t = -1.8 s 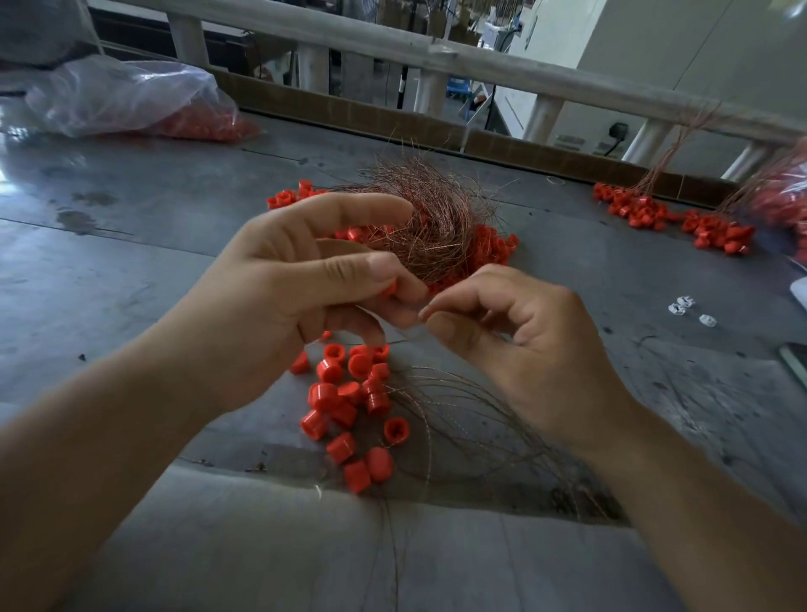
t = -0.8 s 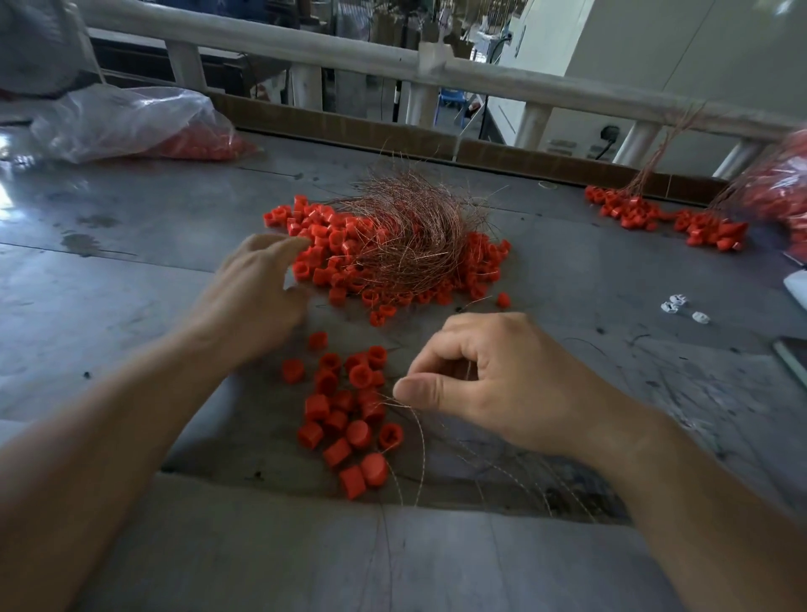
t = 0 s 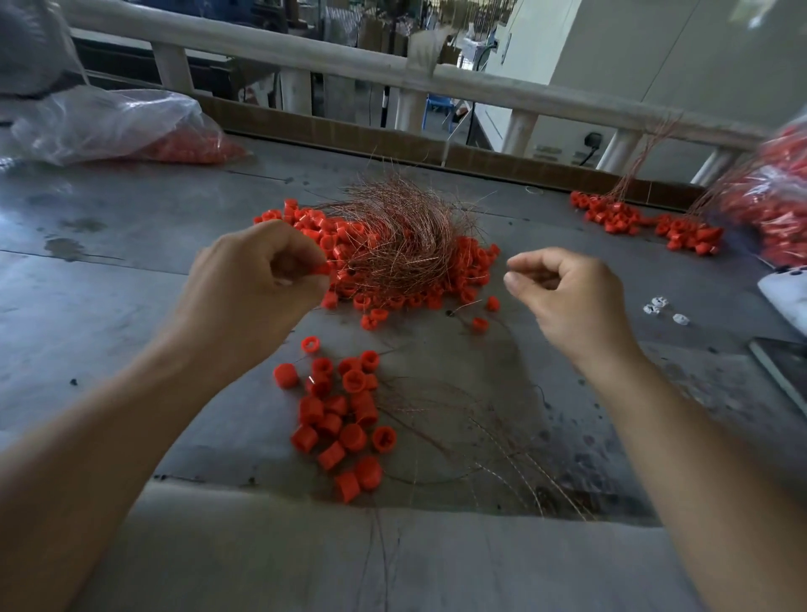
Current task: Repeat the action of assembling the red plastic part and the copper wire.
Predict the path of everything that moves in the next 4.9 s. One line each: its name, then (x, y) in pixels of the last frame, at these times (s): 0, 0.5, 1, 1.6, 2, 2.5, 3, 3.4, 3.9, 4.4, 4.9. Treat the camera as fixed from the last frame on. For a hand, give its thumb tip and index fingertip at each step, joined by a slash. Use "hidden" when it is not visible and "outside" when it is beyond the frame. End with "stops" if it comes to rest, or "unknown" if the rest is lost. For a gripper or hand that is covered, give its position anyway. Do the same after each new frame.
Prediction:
red plastic cap: (322, 268) (389, 323) (431, 355) (416, 312) (394, 295) (396, 303) (395, 301) (408, 303) (413, 302) (409, 289) (414, 314)
thin copper wire: hidden (482, 278) (424, 290) (430, 301) (451, 283) (429, 291) (435, 284) (430, 298) (436, 296) (430, 306) (466, 301)
left hand: (330, 274)/(334, 265) (403, 337)/(409, 321) (437, 374)/(453, 353) (419, 331)/(434, 297) (393, 329)/(415, 279) (406, 340)/(430, 290) (398, 334)/(430, 290) (400, 338)/(437, 298) (397, 335)/(442, 290) (394, 323)/(435, 278) (401, 345)/(438, 304)
right hand: (502, 271)/(498, 263) (485, 263)/(477, 271) (428, 287)/(426, 297) (415, 310)/(412, 286) (468, 267)/(465, 278) (439, 281)/(451, 292) (450, 271)/(464, 292) (432, 291)/(447, 310) (431, 295)/(448, 314) (434, 305)/(428, 317) (478, 279)/(481, 313)

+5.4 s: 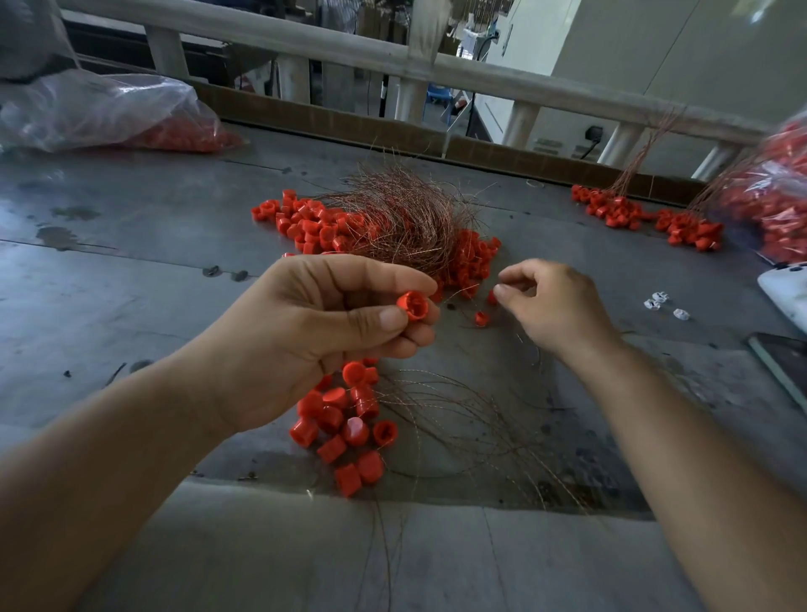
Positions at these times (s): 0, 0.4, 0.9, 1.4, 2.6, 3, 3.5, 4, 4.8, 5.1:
red plastic cap: (412, 305) (407, 309) (403, 305) (402, 306) (402, 308) (406, 317) (409, 319) (420, 335) (397, 311) (387, 302)
thin copper wire: (462, 291) (460, 293) hidden hidden hidden hidden hidden hidden hidden (408, 323)
small red plastic insert: (493, 298) (521, 261) (429, 295) (411, 304) (406, 309) (409, 318) (414, 320) hidden hidden hidden
left hand: (396, 333)/(440, 292) (396, 331)/(439, 295) (395, 329)/(413, 303) (396, 330)/(412, 308) (395, 334)/(413, 313) (398, 342)/(411, 324) (403, 349)/(429, 321) (423, 352)/(430, 295) (450, 364)/(458, 285) (411, 300)/(413, 234)
right hand: (494, 282)/(494, 273) (504, 265)/(522, 257) (428, 316)/(423, 285) (402, 329)/(397, 290) (398, 320)/(394, 286) (394, 328)/(398, 288) (402, 335)/(403, 283) (392, 348)/(380, 333) (377, 360)/(392, 355) (390, 337)/(395, 300)

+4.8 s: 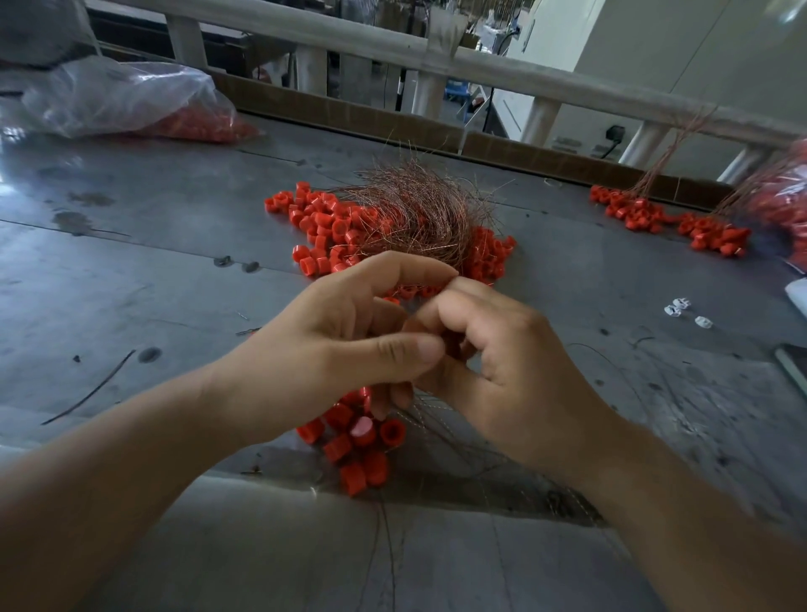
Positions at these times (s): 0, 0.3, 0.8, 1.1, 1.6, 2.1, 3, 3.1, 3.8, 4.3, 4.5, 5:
red plastic cap: (408, 310) (399, 300) (370, 280) (352, 364) (353, 404) (356, 412) stops
thin copper wire: hidden (419, 322) (428, 308) (407, 347) (410, 386) (425, 386) (425, 386) (425, 386) hidden hidden hidden hidden
red plastic cap: hidden hidden hidden hidden hidden hidden hidden (319, 271) (370, 259) hidden hidden hidden
left hand: (463, 367)/(474, 285) (425, 299)/(429, 231) (358, 272)/(394, 236) (293, 228)/(305, 213) (312, 272)/(313, 239) (298, 268)/(322, 248) (311, 271)/(320, 256) (317, 273)/(325, 262) (360, 268)/(376, 260) (378, 290)/(390, 274) (384, 296)/(394, 278) (383, 295)/(396, 280)
right hand: (387, 359)/(403, 355) (402, 336)/(408, 298) (436, 309)/(438, 314) (411, 343)/(417, 356) (415, 369)/(420, 373) (519, 249)/(524, 272) (509, 270)/(515, 295) (506, 272)/(514, 297) (495, 288)/(488, 280) (492, 281)/(486, 281) (467, 297)/(470, 294) (477, 306)/(458, 280)

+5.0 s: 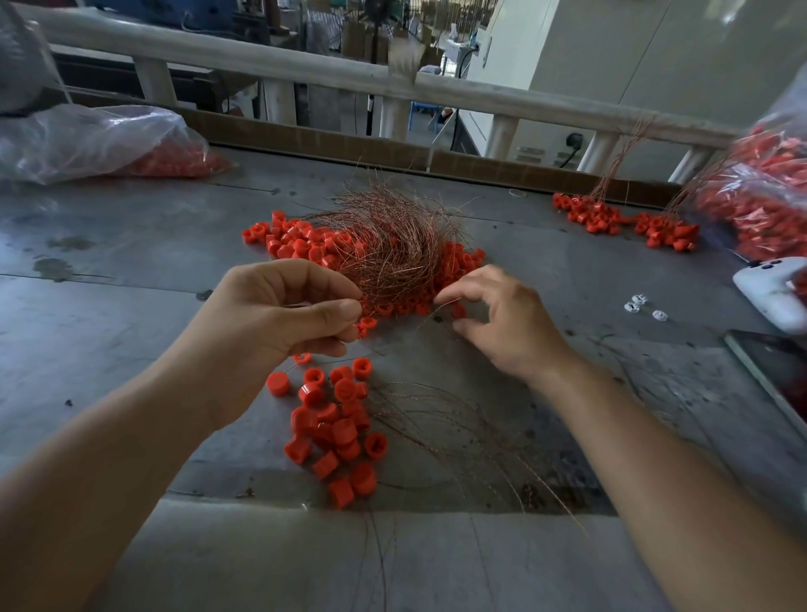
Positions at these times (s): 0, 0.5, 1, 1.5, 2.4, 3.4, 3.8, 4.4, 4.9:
red plastic cap: hidden (353, 307) (380, 312) (404, 341) (408, 359) (388, 312) (401, 307) (398, 310) (394, 315)
thin copper wire: (438, 310) (506, 249) (499, 237) (419, 308) (437, 318) (522, 280) (421, 311) (422, 312) (411, 327)
left hand: (358, 322)/(370, 305) (359, 338)/(381, 297) (376, 350)/(400, 307) (422, 398)/(422, 339) (413, 391)/(426, 350) (402, 364)/(410, 308) (404, 339)/(420, 303) (421, 347)/(412, 308) (420, 361)/(411, 313)
right hand: (452, 318)/(433, 295) (517, 255)/(514, 233) (494, 235)/(502, 223) (415, 313)/(407, 303) (451, 255)/(444, 255) (535, 214)/(534, 222) (421, 301)/(416, 309) (425, 309)/(419, 322) (412, 326)/(406, 338)

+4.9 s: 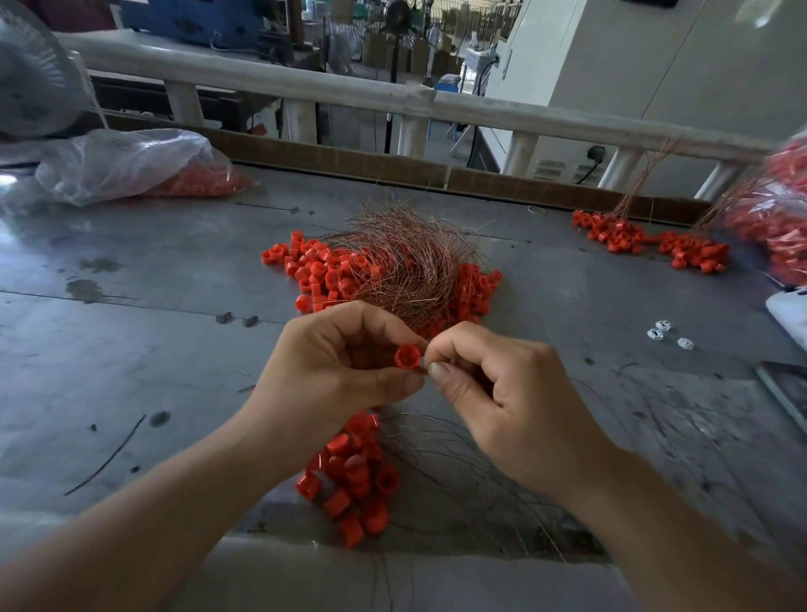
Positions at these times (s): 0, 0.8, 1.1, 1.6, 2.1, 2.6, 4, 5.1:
red plastic cap: (407, 357) (415, 351) (417, 359) (420, 363) (422, 365) (416, 363) (425, 383) (418, 375)
thin copper wire: (424, 367) (433, 360) (435, 368) (435, 373) (437, 374) (439, 375) hidden hidden
small red plastic insert: hidden hidden hidden hidden hidden hidden (523, 306) (460, 342)
left hand: (432, 405)/(424, 355) (399, 375)/(431, 342) (402, 380)/(433, 347) (401, 379)/(438, 353) (406, 384)/(441, 355) (403, 386)/(435, 354) (417, 400)/(443, 372) (411, 390)/(436, 362)
right hand: (425, 364)/(419, 376) (425, 361)/(422, 376) (429, 368)/(429, 389) (432, 378)/(426, 388) (433, 377)/(429, 387) (437, 377)/(433, 388) (517, 300)/(525, 303) (460, 348)/(450, 342)

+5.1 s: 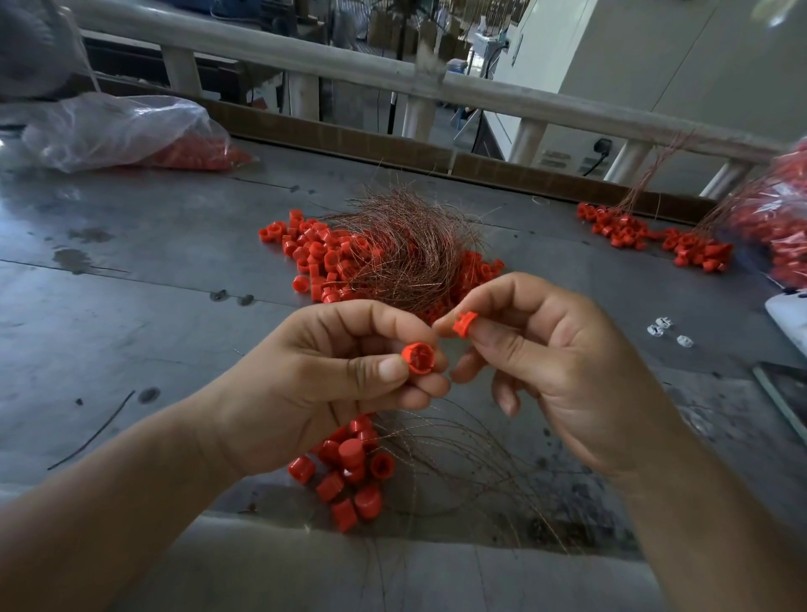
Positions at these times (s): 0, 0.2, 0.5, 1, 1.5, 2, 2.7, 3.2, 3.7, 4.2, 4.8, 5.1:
red plastic cap: (419, 358) (420, 360) (416, 355) (416, 357) (410, 340) (410, 335) (416, 355) (418, 349) (423, 358) (426, 362) (423, 362) (427, 370)
thin copper wire: hidden hidden hidden hidden hidden (431, 351) (431, 367) (435, 363) (437, 369) (437, 373) (451, 369) hidden
small red plastic insert: (465, 324) (457, 339) (472, 326) (513, 365) stops
left hand: (411, 374)/(438, 346) (415, 372)/(437, 345) (412, 369)/(433, 339) (409, 372)/(435, 341) (399, 358)/(428, 326) (395, 358)/(424, 325) (403, 377)/(438, 342) (400, 373)/(441, 339) (407, 387)/(446, 344) (407, 384)/(443, 347) (408, 386)/(439, 356) (412, 389)/(445, 364)
right hand: (462, 333)/(452, 326) (457, 342)/(444, 336) (458, 324)/(460, 326) (492, 299)/(490, 289) (413, 404)/(422, 341) (422, 366)/(429, 366) (427, 372)/(435, 386) (430, 363)/(438, 377) (430, 371)/(438, 385) (417, 380)/(440, 383) (432, 387)/(459, 367) (530, 294)/(535, 305)

